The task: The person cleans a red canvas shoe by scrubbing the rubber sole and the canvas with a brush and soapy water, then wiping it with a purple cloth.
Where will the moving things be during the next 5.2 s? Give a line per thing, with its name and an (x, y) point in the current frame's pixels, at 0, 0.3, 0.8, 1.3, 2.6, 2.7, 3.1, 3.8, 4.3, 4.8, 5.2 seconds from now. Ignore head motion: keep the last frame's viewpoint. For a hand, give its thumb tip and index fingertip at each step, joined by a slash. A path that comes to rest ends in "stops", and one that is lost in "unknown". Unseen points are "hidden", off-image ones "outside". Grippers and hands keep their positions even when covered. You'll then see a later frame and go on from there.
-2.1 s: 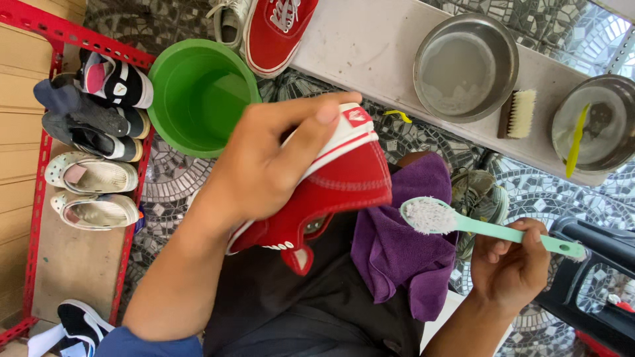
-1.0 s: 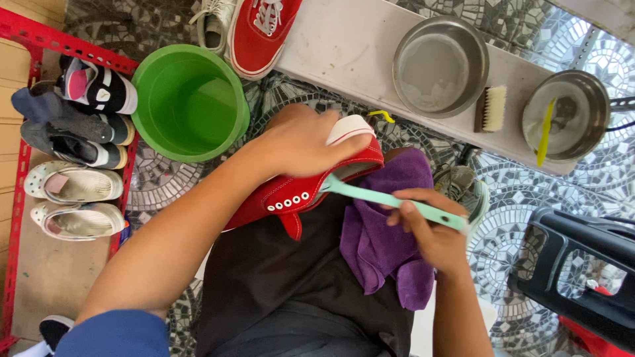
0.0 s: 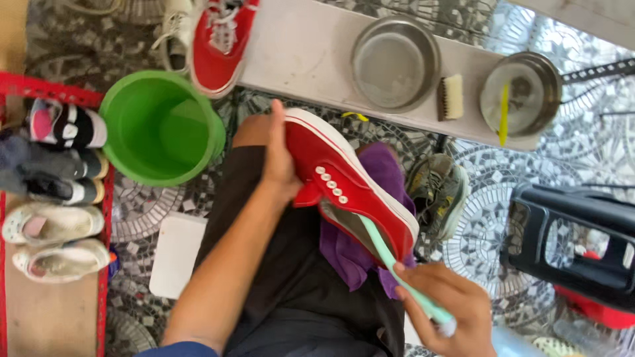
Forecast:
red canvas shoe without laces: (347, 180) (363, 190) (355, 197) (365, 202) stops
mint green long-handled brush: (387, 256) (378, 252) (360, 243) (353, 230) (382, 268) (365, 255) (340, 231) (368, 254) (344, 232) (376, 266) (344, 236)
left hand: (277, 106)/(309, 124) (318, 121)/(326, 132) (314, 126)/(317, 140) (328, 134)/(331, 148) stops
right hand: (397, 288)/(394, 271) (389, 298)/(389, 273) (366, 277)/(366, 259) (360, 254)/(356, 242) (395, 326)/(395, 294) (376, 296)/(375, 272) (340, 257)/(344, 238) (381, 293)/(379, 277) (345, 261)/(348, 241) (390, 315)/(386, 286) (346, 269)/(349, 247)

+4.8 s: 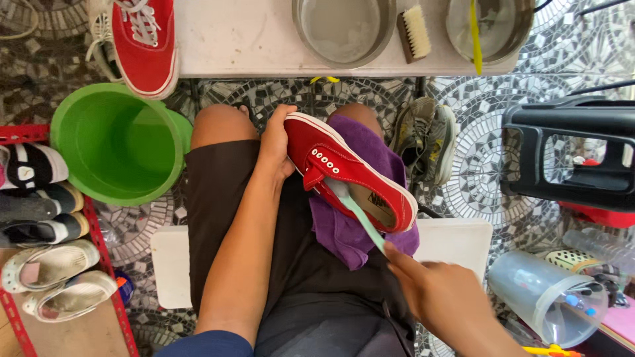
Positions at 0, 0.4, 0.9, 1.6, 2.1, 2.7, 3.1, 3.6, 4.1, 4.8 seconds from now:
mint green long-handled brush: (371, 232) (332, 210) (371, 232) (331, 205) (351, 216) (371, 232) (347, 212) (355, 223) (340, 212) (390, 236)
right hand: (394, 277)/(385, 249) (341, 243)/(339, 220) (394, 278)/(386, 250) (342, 236)/(339, 213) (366, 247)/(360, 226) (396, 280)/(390, 252) (364, 244)/(358, 221) (378, 262)/(371, 242) (365, 252)/(350, 219) (436, 298)/(415, 258)

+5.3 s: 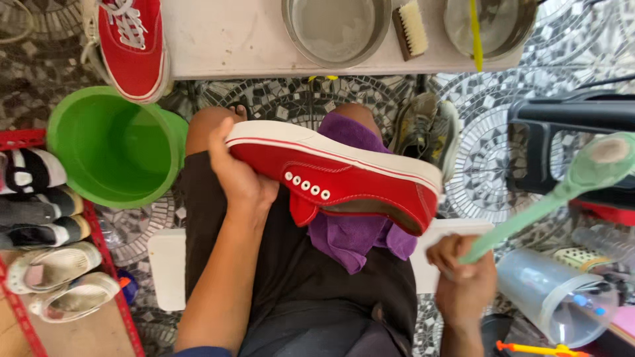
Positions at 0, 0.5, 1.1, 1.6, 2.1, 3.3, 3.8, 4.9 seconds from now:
red canvas shoe without laces: (333, 177) (317, 188) (317, 169) (297, 181) (241, 210) (245, 203) (243, 205) (265, 210)
mint green long-handled brush: (541, 208) (529, 176) (522, 137) (512, 152) (452, 123) (487, 45) stops
purple cloth: (357, 223) (357, 223) (357, 223) (357, 223) (357, 223) (357, 223) (317, 216) hidden
left hand: (228, 123)/(241, 121) (179, 143)/(210, 141) (176, 145)/(214, 119) (136, 181)/(212, 120) (123, 204)/(203, 137) (156, 165)/(225, 142) (165, 166)/(225, 143) (178, 198)/(224, 159)
right hand: (464, 263)/(460, 256) (399, 241)/(447, 207) (412, 183)/(440, 185) (391, 221)/(420, 207) (436, 173)/(414, 174) (449, 141)/(460, 152) (345, 254)/(350, 243) unknown

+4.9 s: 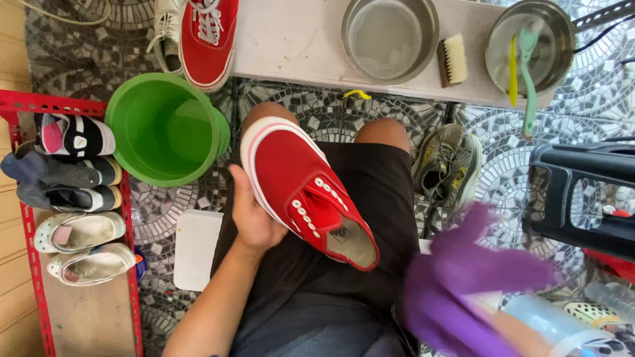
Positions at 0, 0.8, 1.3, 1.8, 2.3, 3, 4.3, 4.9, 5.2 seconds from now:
red canvas shoe without laces: (306, 194) (309, 215) (311, 210) (313, 215) (284, 207) (286, 201) (295, 202) (290, 213) (287, 216)
purple cloth: hidden (376, 241) (376, 235) (365, 229) (355, 209) (354, 206) (367, 213) (411, 227) (451, 288)
left hand: (233, 169)/(278, 143) (257, 206)/(307, 179) (266, 206)/(306, 183) (266, 204)/(296, 182) (269, 170)/(268, 168) (266, 150)/(274, 149) (276, 157)/(284, 151) (220, 156)/(231, 152) (190, 151)/(197, 146)

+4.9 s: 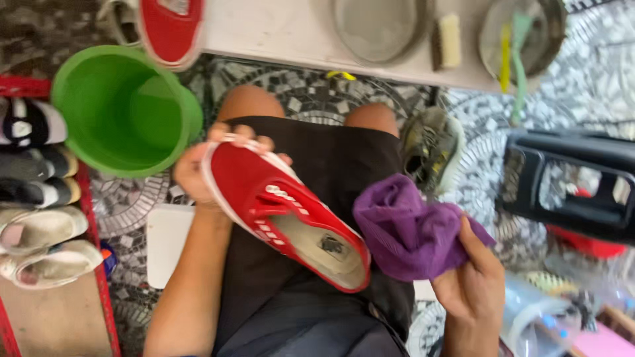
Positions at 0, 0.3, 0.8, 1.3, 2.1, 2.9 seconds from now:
red canvas shoe without laces: (284, 213) (281, 217) (279, 236) (284, 219) (352, 194) (355, 267)
purple cloth: (415, 228) (451, 288) (413, 242) (426, 255) (454, 298) (454, 298)
left hand: (203, 150)/(217, 146) (168, 145)/(176, 140) (122, 134)/(121, 133) (103, 171)/(105, 166) (228, 152)/(236, 141) (331, 243)/(344, 223)
right hand: (463, 226)/(447, 211) (431, 267)/(455, 251) (388, 270)/(389, 243) (370, 302)/(368, 258) (408, 252)/(451, 179) (420, 218)/(384, 172)

